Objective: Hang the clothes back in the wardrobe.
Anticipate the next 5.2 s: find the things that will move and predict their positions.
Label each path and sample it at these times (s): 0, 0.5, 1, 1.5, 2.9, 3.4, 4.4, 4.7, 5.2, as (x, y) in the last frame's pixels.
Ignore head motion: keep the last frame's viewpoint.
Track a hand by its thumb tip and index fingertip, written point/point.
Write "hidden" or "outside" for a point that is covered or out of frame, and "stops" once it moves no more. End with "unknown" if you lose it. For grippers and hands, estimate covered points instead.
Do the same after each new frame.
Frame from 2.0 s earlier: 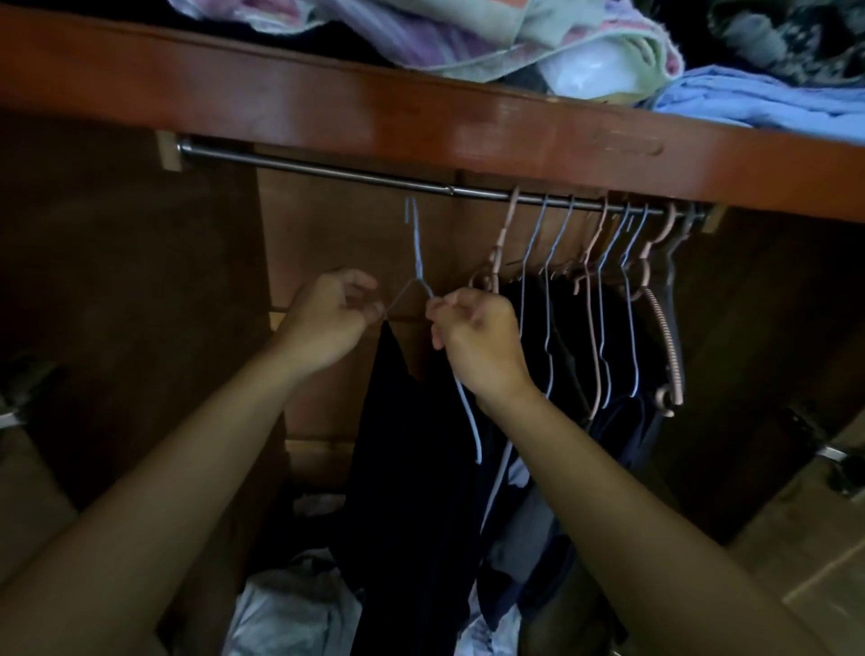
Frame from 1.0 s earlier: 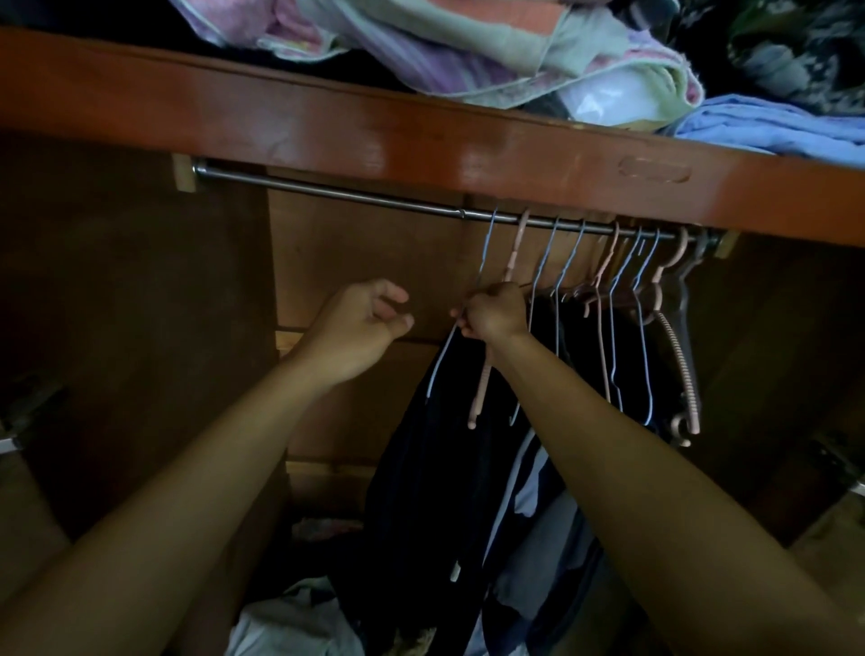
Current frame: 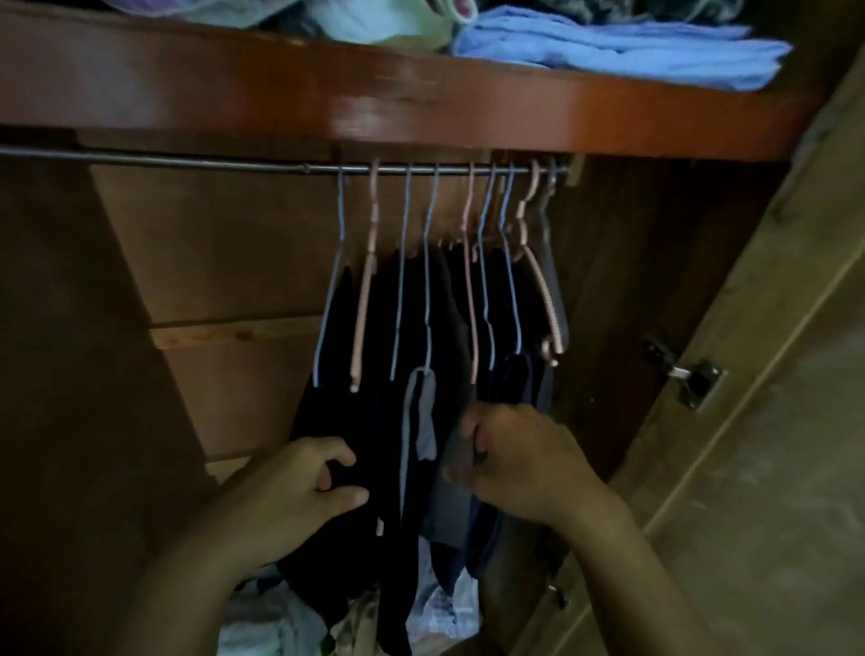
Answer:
left hand: (371, 486)/(364, 453) (470, 570)/(464, 470) outside outside unknown
right hand: (441, 464)/(462, 436) (552, 581)/(563, 548) outside outside unknown

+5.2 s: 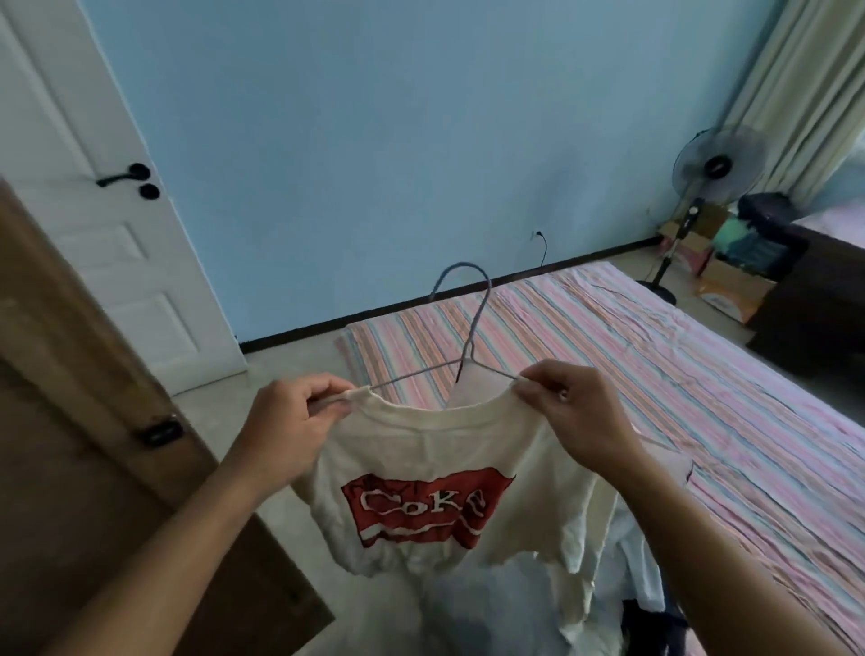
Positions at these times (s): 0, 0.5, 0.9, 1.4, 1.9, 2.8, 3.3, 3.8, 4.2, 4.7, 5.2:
white Coke T-shirt on wire hanger: (439, 500) (277, 546) outside outside hidden hidden hidden hidden hidden hidden hidden
left hand: (356, 403)/(363, 397) (113, 431)/(131, 420) outside unknown
right hand: (517, 382)/(510, 387) (354, 331)/(336, 333) (148, 359)/(161, 380) outside unknown

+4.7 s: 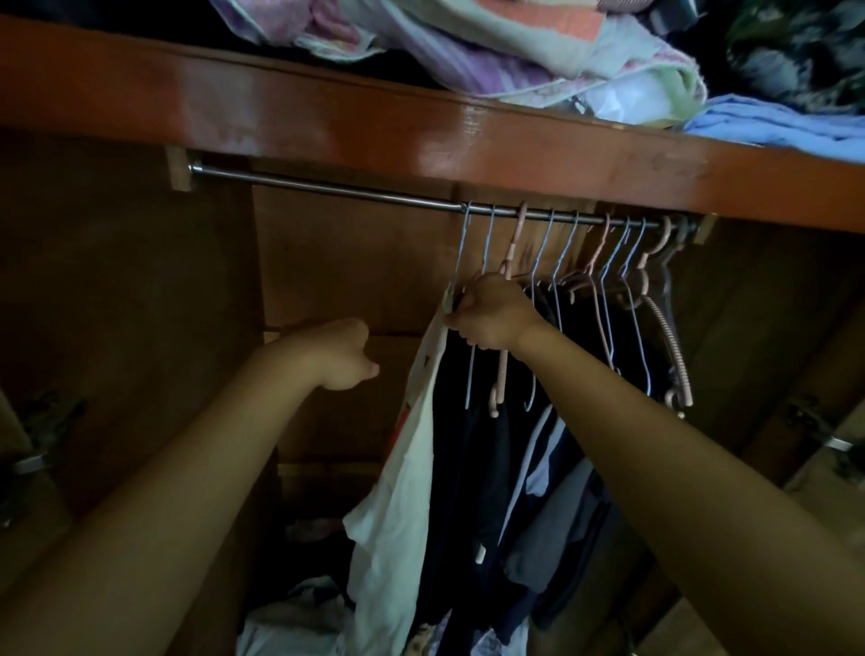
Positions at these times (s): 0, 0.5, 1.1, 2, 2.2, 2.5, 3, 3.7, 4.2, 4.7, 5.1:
white Coke T-shirt on wire hanger: (401, 500) (452, 544) stops
left hand: (379, 360)/(367, 336) (512, 465)/(510, 419) outside unknown
right hand: (447, 321)/(461, 331) (575, 456)/(577, 438) outside unknown

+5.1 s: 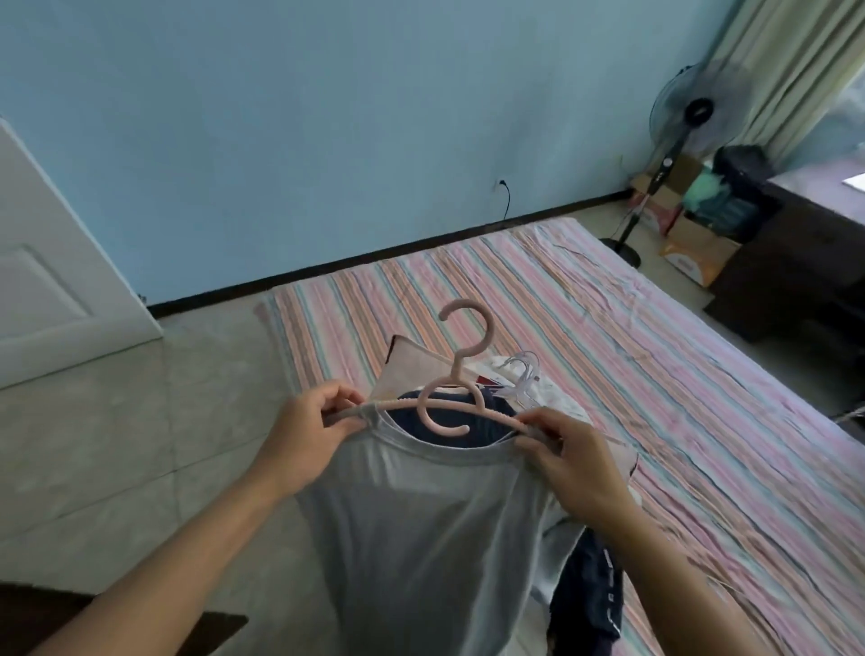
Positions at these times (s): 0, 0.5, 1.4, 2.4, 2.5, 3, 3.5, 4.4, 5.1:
gray T-shirt on pink plastic hanger: (432, 548) (187, 588) hidden hidden hidden hidden hidden hidden hidden
left hand: (365, 422)/(364, 410) outside unknown
right hand: (516, 439)/(507, 430) (242, 462)/(217, 478) unknown

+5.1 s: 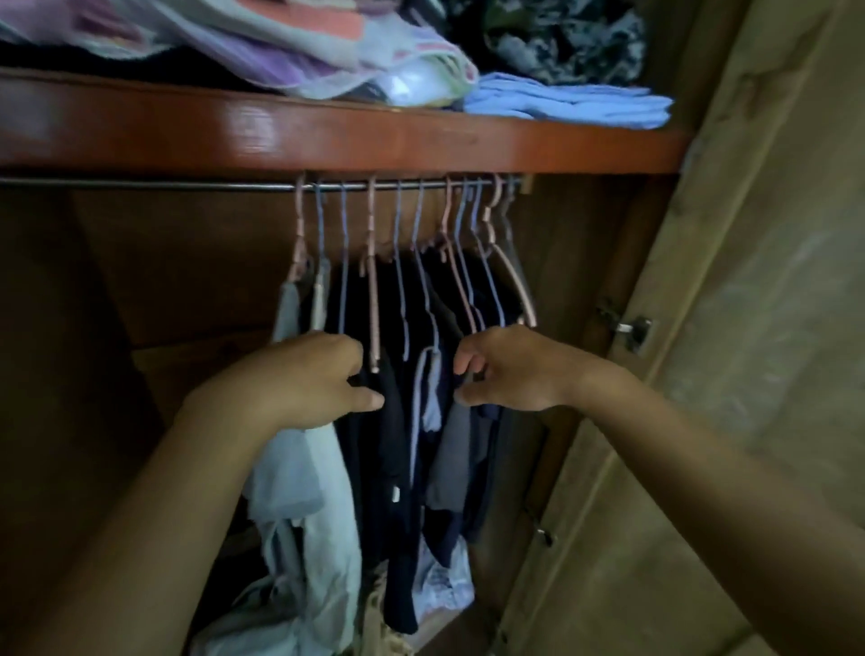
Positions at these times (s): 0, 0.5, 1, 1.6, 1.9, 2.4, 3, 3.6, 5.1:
left hand: (384, 395)/(351, 378) (645, 481)/(609, 420) outside outside outside unknown
right hand: (452, 394)/(453, 373) (722, 492)/(700, 448) outside outside unknown

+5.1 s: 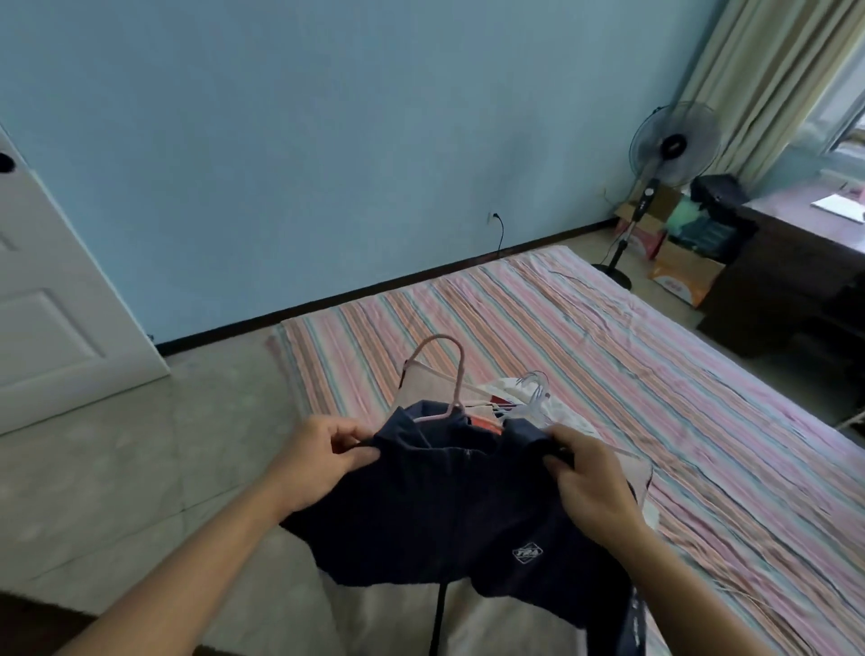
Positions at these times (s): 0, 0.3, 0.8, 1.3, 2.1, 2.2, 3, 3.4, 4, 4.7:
navy and white jacket on pink hanger: (453, 555) (367, 596) outside outside hidden hidden hidden hidden hidden hidden
left hand: (378, 454)/(387, 449) (215, 479)/(221, 475) unknown
right hand: (549, 458)/(527, 450) (458, 488)/(462, 488) outside unknown

